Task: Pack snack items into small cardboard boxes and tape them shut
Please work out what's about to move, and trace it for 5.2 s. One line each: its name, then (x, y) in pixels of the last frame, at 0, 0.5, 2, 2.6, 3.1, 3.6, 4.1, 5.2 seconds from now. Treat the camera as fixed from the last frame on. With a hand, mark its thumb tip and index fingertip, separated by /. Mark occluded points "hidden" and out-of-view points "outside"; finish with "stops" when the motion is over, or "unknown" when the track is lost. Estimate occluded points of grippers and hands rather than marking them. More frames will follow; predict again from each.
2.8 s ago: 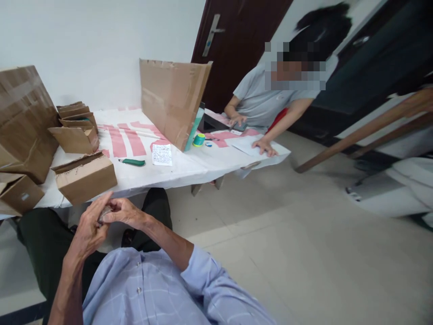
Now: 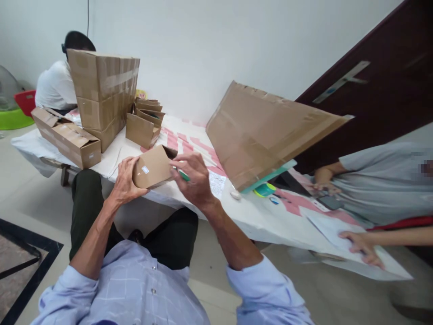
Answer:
small white label sticker: (145, 169) (148, 174) (146, 174) (227, 154) (268, 187) (254, 184) (243, 176) (232, 186)
left hand: (146, 190)/(141, 158) (154, 192)/(150, 160) (153, 194)/(148, 162) (144, 188)/(137, 156) unknown
right hand: (171, 169)/(164, 164) (154, 172)/(151, 173) (154, 170)/(153, 173) (219, 153)/(217, 159) (259, 187)/(255, 188) (248, 184)/(243, 184) (234, 179)/(230, 180) (226, 187)/(221, 189)

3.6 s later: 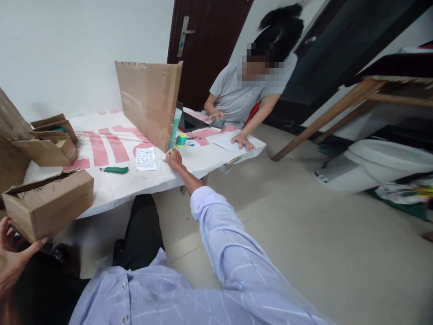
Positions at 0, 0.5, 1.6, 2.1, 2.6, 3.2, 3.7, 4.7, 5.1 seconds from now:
small cardboard box with torn flaps: (50, 204) (52, 204) (52, 205) (53, 206) (53, 210) (73, 210) (80, 213) (83, 209) (84, 208)
purple snack packet: hidden hidden hidden hidden hidden hidden (73, 217) (82, 209) (78, 211)
small white label sticker: (166, 155) (155, 155) (155, 165) (154, 167) hidden hidden hidden hidden hidden
left hand: (44, 236)/(15, 212) (49, 239)/(17, 215) (49, 239)/(16, 215) (48, 239)/(18, 215) (46, 238)/(18, 219) (53, 242)/(33, 217) (56, 248)/(44, 214) unknown
right hand: (168, 154)/(166, 156) (157, 156)/(156, 159) (157, 166)/(157, 169) (157, 166)/(156, 165) (157, 167)/(156, 169) (107, 178)/(107, 180) (81, 227)/(83, 227) (92, 202)/(89, 200) (88, 205)/(90, 207)

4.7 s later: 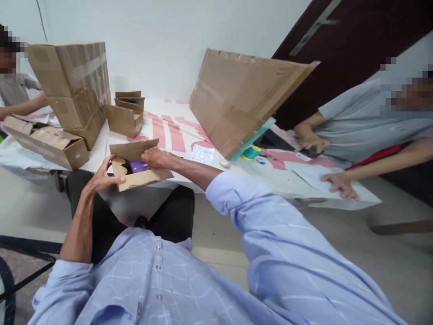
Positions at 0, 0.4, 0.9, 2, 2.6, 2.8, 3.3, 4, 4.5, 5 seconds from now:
small cardboard box with torn flaps: (138, 167) (139, 167) (141, 165) (137, 159) (137, 159) (137, 159) (137, 159) (141, 158) (142, 160) (129, 139)
purple snack packet: (139, 167) (137, 167) (141, 145) (133, 122) (135, 124) (137, 117) (119, 82) (128, 129) (132, 126) (121, 105)
right hand: (147, 165)/(144, 162) (144, 166)/(144, 169) (148, 136)/(146, 137) (147, 113)/(138, 120) (146, 117)/(138, 125) (143, 117)/(142, 112) (150, 124)/(152, 109) (153, 136)/(153, 143) (155, 138)/(152, 143) (143, 124)/(144, 132)

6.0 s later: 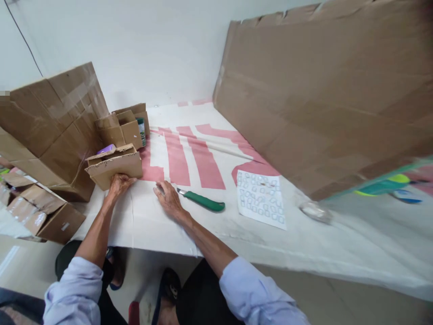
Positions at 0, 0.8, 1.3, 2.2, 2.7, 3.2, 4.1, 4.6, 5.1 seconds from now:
small cardboard box with torn flaps: (115, 167) (130, 148) (129, 150) (127, 153) stops
small taped cardboard box: (49, 215) (49, 215) (49, 215) (49, 215) (61, 222) (105, 225) (159, 224) (152, 245) (155, 251)
small white label sticker: (65, 226) (65, 226) (65, 226) (65, 226) (65, 226) (65, 226) (65, 226) (112, 227) (164, 228)
left hand: (138, 178)/(131, 186) (143, 164)/(138, 172) unknown
right hand: (155, 188)/(154, 185) (156, 190)/(153, 186) (156, 190)/(153, 186) (155, 193)/(153, 193) (155, 203)/(155, 202) (145, 217)/(145, 202) (190, 222)/(181, 213) (185, 247)/(176, 225) (141, 286)/(140, 282)

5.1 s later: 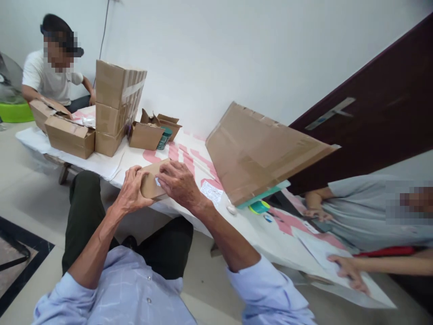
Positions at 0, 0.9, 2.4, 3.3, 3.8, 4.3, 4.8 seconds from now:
small taped cardboard box: (157, 180) (151, 183) (157, 184) (157, 183) (161, 182) (154, 178) (142, 174)
small white label sticker: (158, 181) (156, 185) (160, 185) (162, 186) (162, 184) (200, 170) (196, 206)
left hand: (150, 201)/(148, 175) (154, 205)/(150, 177) (151, 202)/(152, 176) (151, 202)/(152, 177) (150, 203)/(152, 177) (141, 197)/(140, 170) (128, 188)/(119, 159)
right hand: (157, 177)/(153, 180) (156, 182)/(155, 186) (162, 182)/(159, 185) (159, 179)/(158, 184) (167, 176)/(163, 180) (203, 168)/(202, 172) (233, 192)/(232, 194)

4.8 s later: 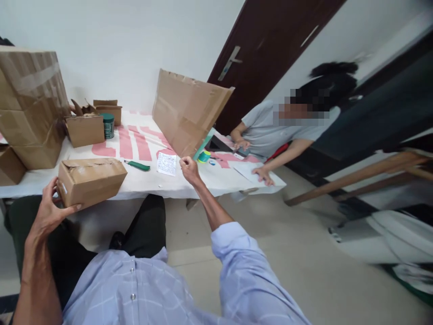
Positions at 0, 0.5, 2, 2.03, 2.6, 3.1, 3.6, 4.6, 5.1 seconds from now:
small taped cardboard box: (91, 181) (89, 181) (90, 179) (89, 179) (90, 180) (91, 179) (91, 180) (91, 176) (104, 177)
small white label sticker: (160, 186) (160, 186) (163, 183) (163, 183) (161, 185) (163, 186) (162, 178) (149, 176) (129, 199)
left hand: (80, 203)/(58, 176) (81, 202)/(60, 174) (81, 203)/(60, 173) (81, 203)/(60, 173) (81, 203)/(61, 173) (81, 203)/(60, 173) (82, 203)/(61, 172) (84, 192)/(69, 184) (90, 195)/(82, 194)
right hand: (181, 162)/(181, 163) (164, 167)/(164, 168) (163, 180)/(162, 181) (163, 181)/(162, 182) (162, 184)/(163, 187) (163, 186)/(162, 186) (162, 178)/(163, 181) (148, 172)/(150, 176) (131, 199)/(129, 204)

